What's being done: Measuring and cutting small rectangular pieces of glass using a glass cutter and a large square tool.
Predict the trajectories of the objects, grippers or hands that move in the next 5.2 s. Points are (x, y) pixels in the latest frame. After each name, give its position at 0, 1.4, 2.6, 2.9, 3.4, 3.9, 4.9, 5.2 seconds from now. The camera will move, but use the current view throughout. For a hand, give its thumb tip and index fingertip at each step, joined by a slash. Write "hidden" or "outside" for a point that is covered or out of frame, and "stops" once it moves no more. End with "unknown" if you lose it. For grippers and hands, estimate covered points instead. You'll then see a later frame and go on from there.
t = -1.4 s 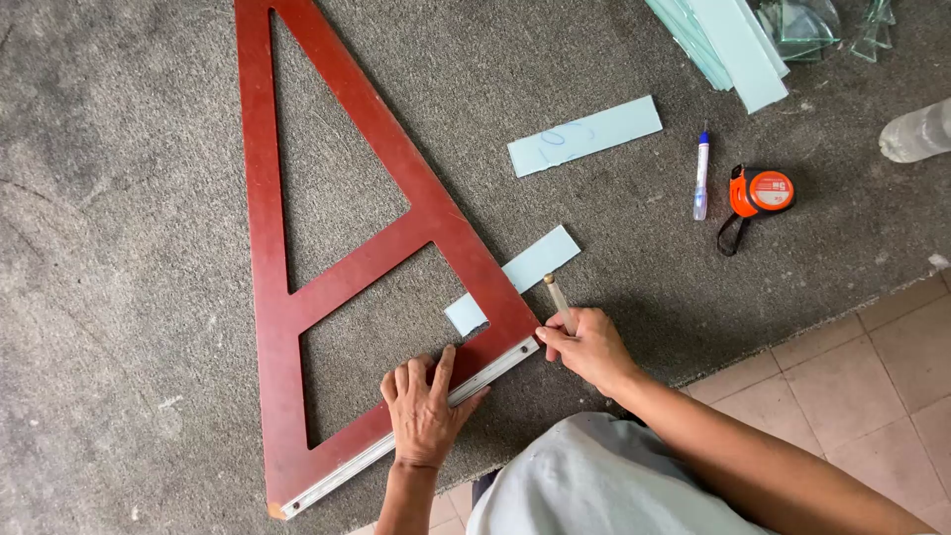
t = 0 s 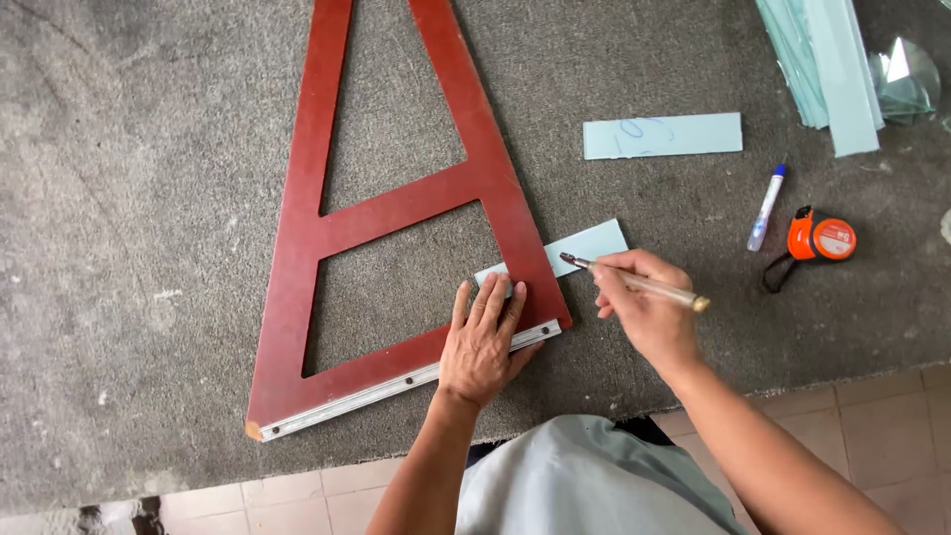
large red triangular square tool: (398, 208) (381, 212) (289, 228) stops
plain pale blue glass strip: (556, 259) (556, 259) (571, 277) (631, 258) (636, 287) (656, 269) (591, 217) (596, 223)
pen-style glass cutter with brass cap: (636, 281) (663, 225) (768, 179) stops
clear plastic squeeze bottle: (947, 226) (947, 226) (947, 226) (947, 226) (947, 226) (947, 226) (791, 273) (738, 298)
left hand: (543, 345)/(523, 283) (500, 349)/(453, 316) (557, 269)/(579, 301) (613, 244)/(639, 297) (629, 276)/(669, 334) (616, 285)/(641, 287) (597, 273)/(606, 256) (596, 279)/(617, 270)
right hand: (596, 273)/(593, 267) (674, 226)/(674, 221) (626, 331)/(631, 232) (732, 313)/(681, 352) (710, 292)/(695, 342) (738, 274)/(721, 319) (774, 306)/(791, 246) (710, 321)/(729, 263)

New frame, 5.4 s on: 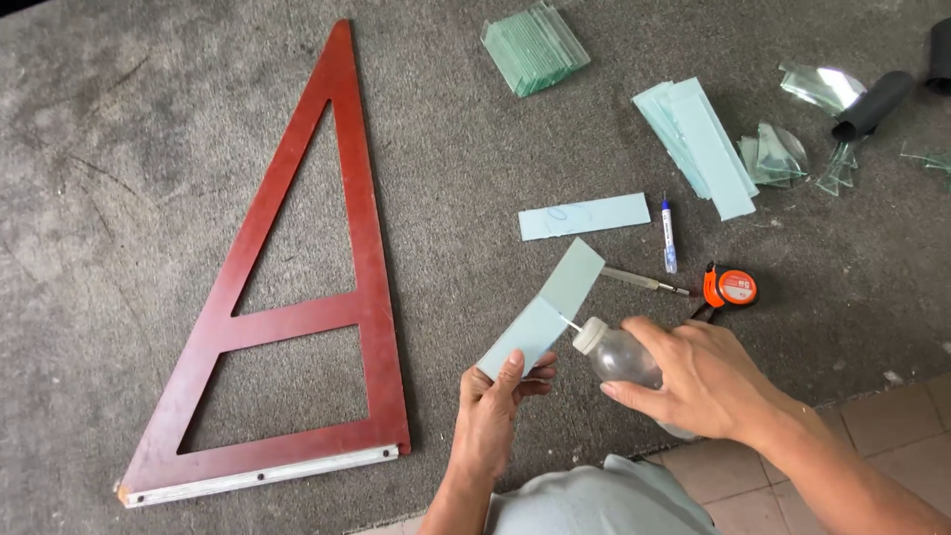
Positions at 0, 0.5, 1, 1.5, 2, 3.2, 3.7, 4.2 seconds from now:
plain pale blue glass strip: (547, 312) (547, 330) (535, 324) (547, 299) (594, 307) (574, 299) (439, 200) (393, 138)
clear plastic squeeze bottle: (630, 366) (625, 380) (774, 303) (879, 252) (864, 252) stops
left hand: (518, 356)/(544, 352) (523, 369)/(543, 369) (503, 371)/(527, 366) (501, 350)/(521, 336) (523, 342)/(539, 334) (575, 357)/(548, 315) (465, 252)/(444, 242) (409, 182)/(386, 179)
right hand: (613, 387)/(637, 353) (606, 397)/(646, 377) (744, 323)/(802, 289) (852, 260)/(936, 258) (610, 318)/(598, 279) (562, 305)/(533, 296) (575, 346)/(569, 325) unknown

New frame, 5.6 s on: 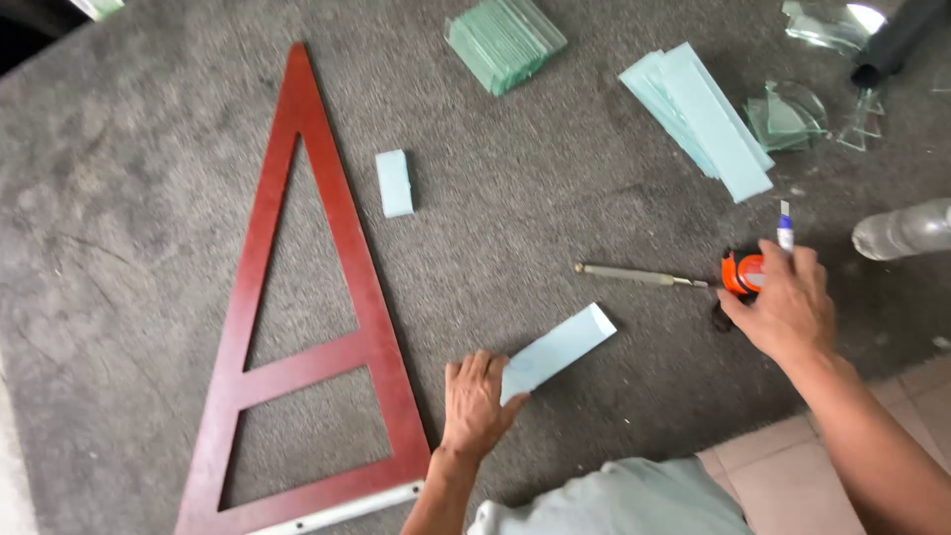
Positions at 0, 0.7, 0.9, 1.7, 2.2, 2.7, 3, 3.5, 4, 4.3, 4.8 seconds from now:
blue and white marker pen: (786, 242) (659, 371) (629, 409) (606, 441) (626, 311) (623, 312) (619, 311) (628, 365) (601, 381) (595, 378) (591, 378)
orange tape measure: (749, 273) (636, 422) (599, 463) (564, 491) (471, 418) (473, 413) (449, 421) stops
left hand: (526, 398)/(506, 362) (623, 433)/(630, 395) (574, 454)/(591, 430) (565, 480)/(547, 465) (488, 413)/(463, 414) (490, 414)/(467, 409) (469, 419)/(447, 414) stops
right hand: (729, 301)/(768, 251) (630, 455)/(634, 390) (634, 450)/(609, 430) (595, 469)/(595, 460) (601, 339)/(608, 326) (592, 337)/(604, 323) (591, 335)/(602, 323) (611, 374)/(608, 354) (570, 382)/(570, 377) (565, 381)/(563, 376) (565, 380)/(562, 374)

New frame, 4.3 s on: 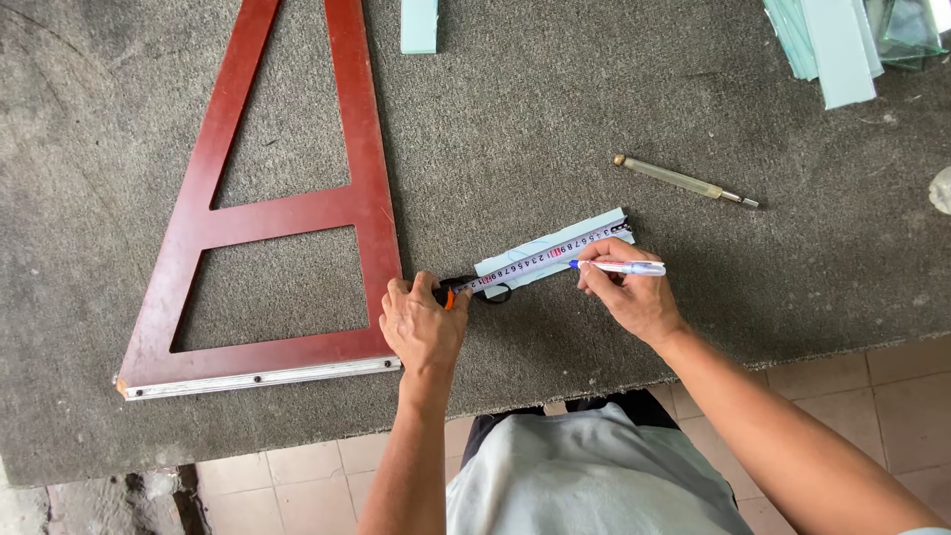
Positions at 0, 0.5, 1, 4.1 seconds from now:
large red triangular square tool: (279, 217) (279, 217) (279, 217) (257, 183)
pen-style glass cutter with brass cap: (685, 181) (685, 181) (685, 181) (612, 173)
blue and white marker pen: (618, 267) (614, 266) (676, 275) (812, 159)
orange tape measure: (443, 296) (440, 297) (440, 291) (881, 191)
left hand: (468, 298)/(438, 293) (467, 298)/(437, 295) (471, 284)/(442, 288) (330, 344)/(326, 337)
right hand: (578, 271)/(577, 266) (577, 270)/(575, 264) (635, 263)/(617, 258) (569, 184)/(555, 193)

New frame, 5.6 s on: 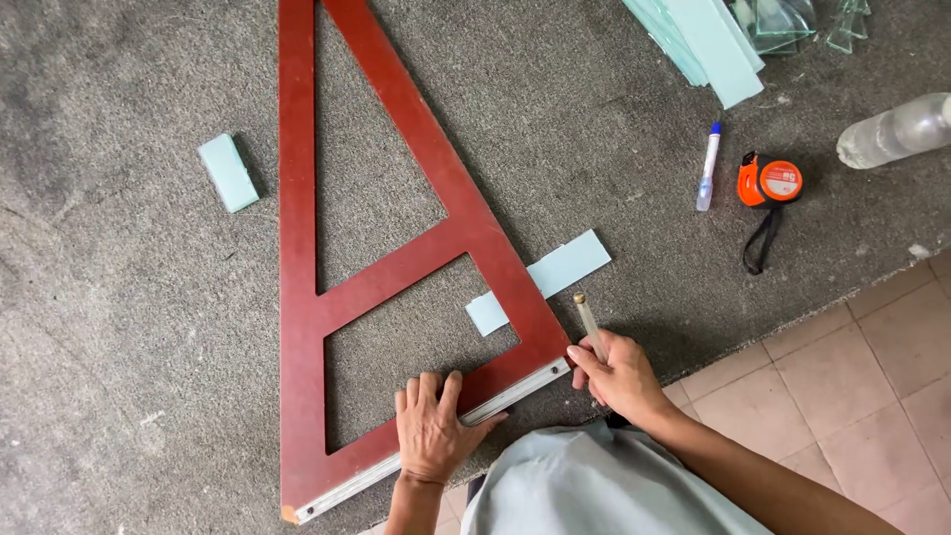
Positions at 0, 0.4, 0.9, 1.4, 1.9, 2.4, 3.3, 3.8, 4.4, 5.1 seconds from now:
large red triangular square tool: (389, 276) (387, 277) (382, 281) (385, 281) (386, 286) (396, 271) (322, 322) stops
pale blue glass strip with blue scribble: (539, 281) (539, 281) (539, 281) (539, 281) (539, 281) (539, 281) (558, 304) (519, 254) (548, 276) (555, 272)
pen-style glass cutter with brass cap: (591, 330) (622, 313) (599, 308) (554, 322) (574, 355) (653, 234) (629, 199) stops
left hand: (507, 415)/(455, 374) (546, 401)/(500, 328) (560, 388)/(515, 310) (563, 390)/(519, 311) (563, 389)/(519, 312) (535, 387)/(484, 354) (558, 353)/(561, 364) (468, 276)/(514, 294) (478, 281)/(532, 302) (509, 278)/(558, 308)
right hand: (573, 354)/(576, 360) (601, 331)/(592, 352) (573, 302)/(565, 296) (544, 299)/(550, 308) (561, 332)/(568, 338) (659, 238)/(664, 224) (596, 312)/(608, 302) (657, 293)/(642, 304) (571, 279)/(585, 322) (579, 269)/(582, 302)

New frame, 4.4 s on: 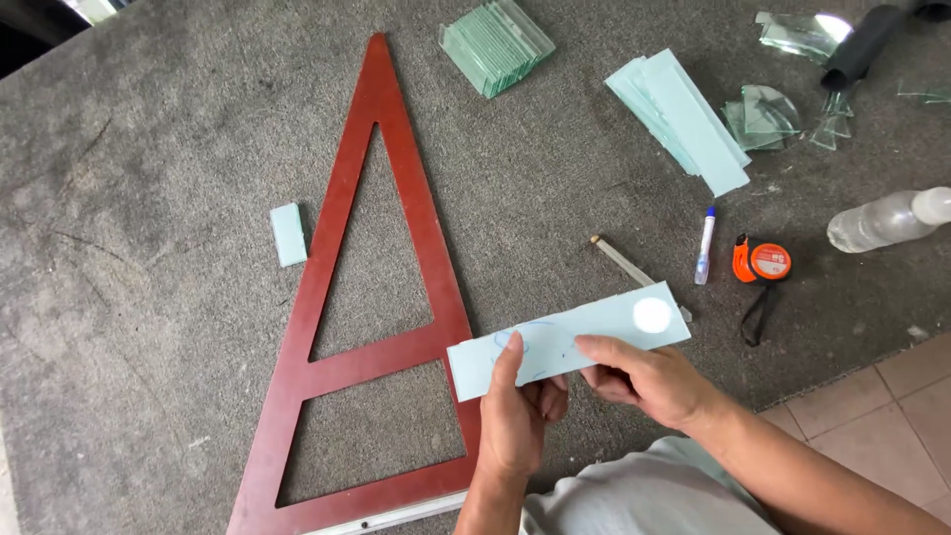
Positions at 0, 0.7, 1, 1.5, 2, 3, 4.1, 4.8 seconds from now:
pale blue glass strip with blue scribble: (568, 340) (579, 336) (578, 327) (539, 305) (551, 307) (568, 340) stops
pen-style glass cutter with brass cap: (639, 275) (639, 275) (639, 275) (644, 280) (646, 294) stops
blue and white marker pen: (704, 245) (704, 245) (704, 245) (704, 245) (709, 251) (792, 264) (667, 337) (648, 327)
orange tape measure: (762, 262) (762, 262) (762, 262) (762, 262) (761, 267) (758, 278) (473, 403) (495, 379)
left hand: (507, 340)/(552, 362) (535, 340)/(578, 370) (550, 380)/(525, 379) (534, 354)/(510, 317) (541, 337)/(522, 314) (564, 370)/(525, 330) (492, 397)/(469, 394) (515, 381)/(483, 372)
right hand: (586, 345)/(598, 384) (599, 336)/(602, 367) (589, 333)/(597, 358) (655, 308)/(671, 284) (706, 267)/(699, 252) (737, 300)/(773, 255) (633, 338)/(659, 327) (615, 330)/(634, 317)

